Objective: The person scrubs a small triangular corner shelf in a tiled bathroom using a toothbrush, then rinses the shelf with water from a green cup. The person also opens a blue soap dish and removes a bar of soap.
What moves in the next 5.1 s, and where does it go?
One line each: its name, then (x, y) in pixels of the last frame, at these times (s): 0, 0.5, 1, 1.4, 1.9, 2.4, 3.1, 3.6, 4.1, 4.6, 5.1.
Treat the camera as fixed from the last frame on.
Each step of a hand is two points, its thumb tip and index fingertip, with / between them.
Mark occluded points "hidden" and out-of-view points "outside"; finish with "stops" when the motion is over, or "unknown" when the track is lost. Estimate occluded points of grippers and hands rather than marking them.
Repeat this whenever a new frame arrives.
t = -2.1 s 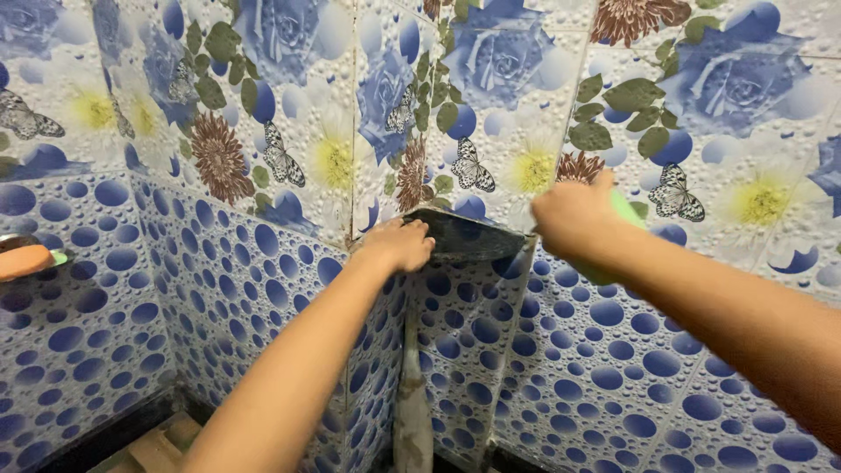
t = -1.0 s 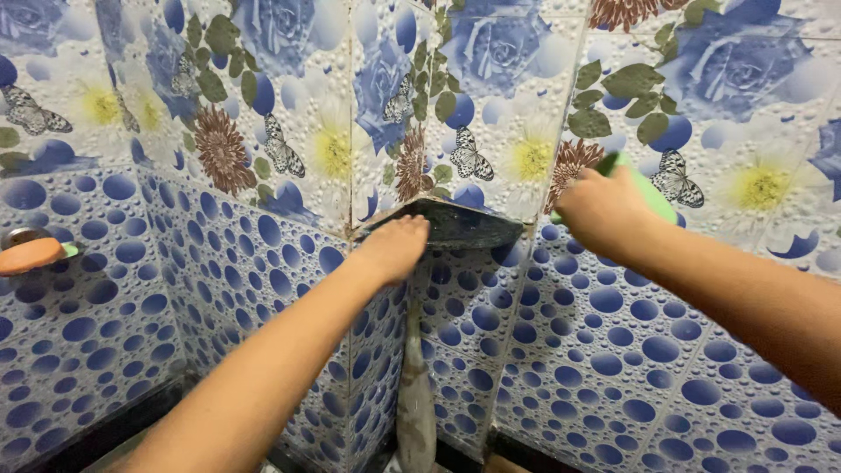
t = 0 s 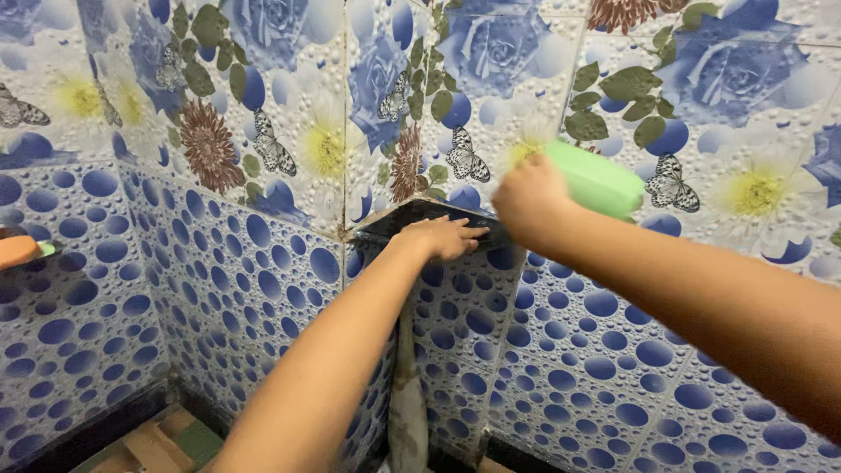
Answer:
green plastic cup: (589, 183) (595, 149) (614, 229) (533, 277) (488, 331) (448, 378) (359, 420) (240, 450) outside outside outside
left hand: (477, 245)/(488, 229) (452, 231)/(452, 216) (479, 271)/(494, 252) (492, 310)/(496, 279) (463, 348)/(456, 339) (420, 382)/(415, 365) (327, 421)/(325, 401) (199, 454)/(205, 432) outside outside outside
right hand: (512, 214)/(519, 212) (538, 204)/(543, 205) (561, 270)/(564, 267) (534, 310)/(541, 308) (497, 374)/(492, 358) (485, 410)/(458, 398) (393, 414)/(398, 386) (277, 441)/(284, 416) (111, 467)/(116, 441) outside outside

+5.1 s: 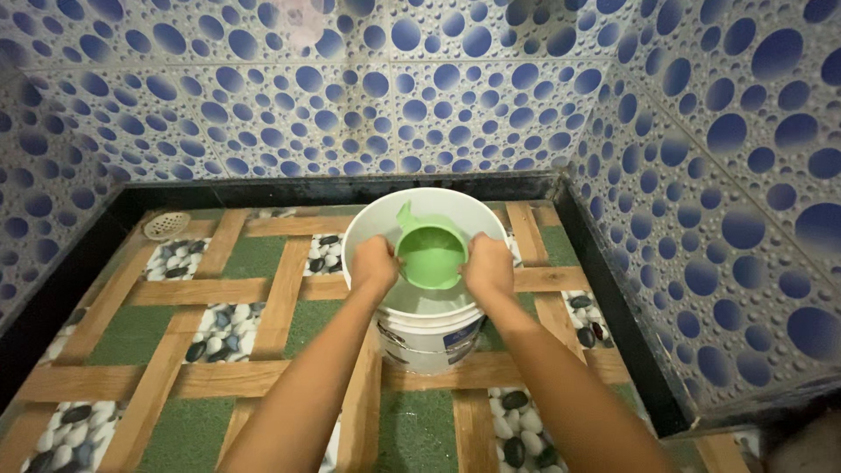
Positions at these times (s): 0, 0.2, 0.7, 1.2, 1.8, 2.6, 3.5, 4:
green plastic cup: (431, 252) (429, 250) (427, 255) (427, 277) (454, 248) (698, 361) outside outside
left hand: (399, 260)/(391, 255) (392, 263)/(392, 258) (388, 276)/(393, 269) (392, 286)/(394, 280) (418, 222)/(410, 224) (641, 299)/(634, 303) (694, 469)/(681, 452) (679, 470)/(670, 455)
right hand: (462, 267)/(474, 253) (471, 262)/(469, 254) (467, 268)/(465, 266) (463, 280)/(466, 273) (487, 243)/(488, 251) (741, 369)/(733, 386) outside outside

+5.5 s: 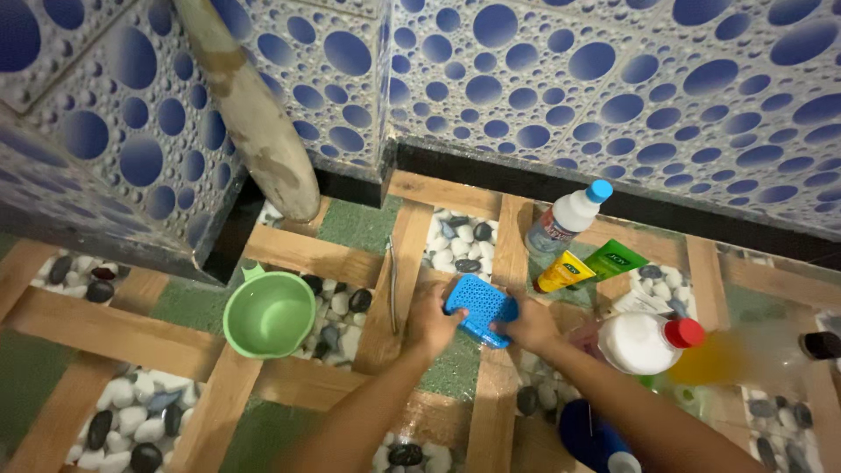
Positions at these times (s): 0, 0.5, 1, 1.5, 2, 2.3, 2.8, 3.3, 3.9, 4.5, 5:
blue hinged soap dish: (481, 310) (448, 290) (440, 286) (439, 286) (437, 284) (443, 274) (445, 264) (442, 260) (444, 255) (447, 255) (429, 253)
white soap bar: hidden hidden hidden hidden (433, 304) (435, 299) (434, 298) (433, 297) (429, 293) (430, 292) (465, 264)
left hand: (465, 313)/(445, 288) (445, 303)/(427, 290) (439, 295)/(413, 279) (439, 301)/(410, 281) (430, 313)/(406, 261) (425, 312)/(404, 264) (426, 312)/(400, 264) (423, 311)/(399, 264) (425, 313)/(405, 271) (425, 313)/(404, 273) (414, 303)/(391, 271)
right hand: (491, 327)/(507, 288) (460, 310)/(475, 270) (455, 327)/(465, 264) (453, 322)/(464, 263) (454, 307)/(470, 284) (475, 256)/(477, 262) (482, 248)/(490, 245) (459, 286)/(456, 272) (443, 303)/(440, 286) (438, 306)/(438, 292) (461, 273)/(471, 266)

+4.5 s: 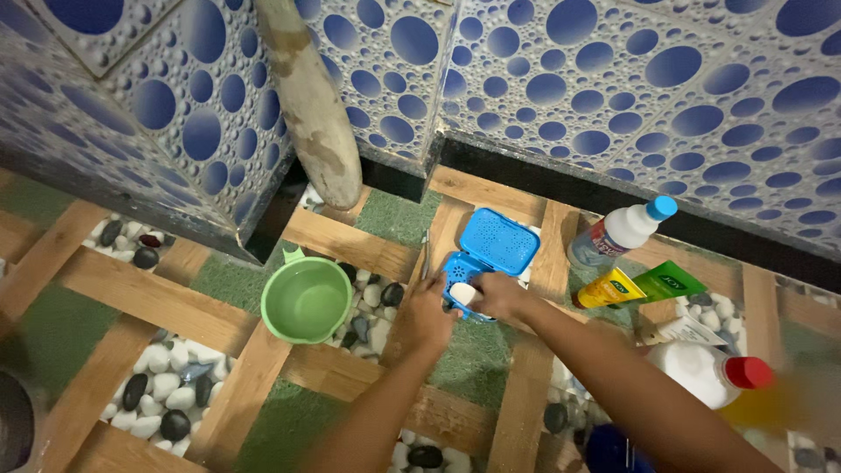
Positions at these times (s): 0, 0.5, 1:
blue hinged soap dish: (489, 259) (470, 254) (469, 256)
white soap bar: (464, 294) (504, 270) (545, 298)
left hand: (460, 316)/(441, 272) (450, 304)/(429, 268) (499, 309)/(505, 282)
right hand: (472, 310)/(472, 295) (500, 278)/(510, 272) (548, 307)/(552, 307)

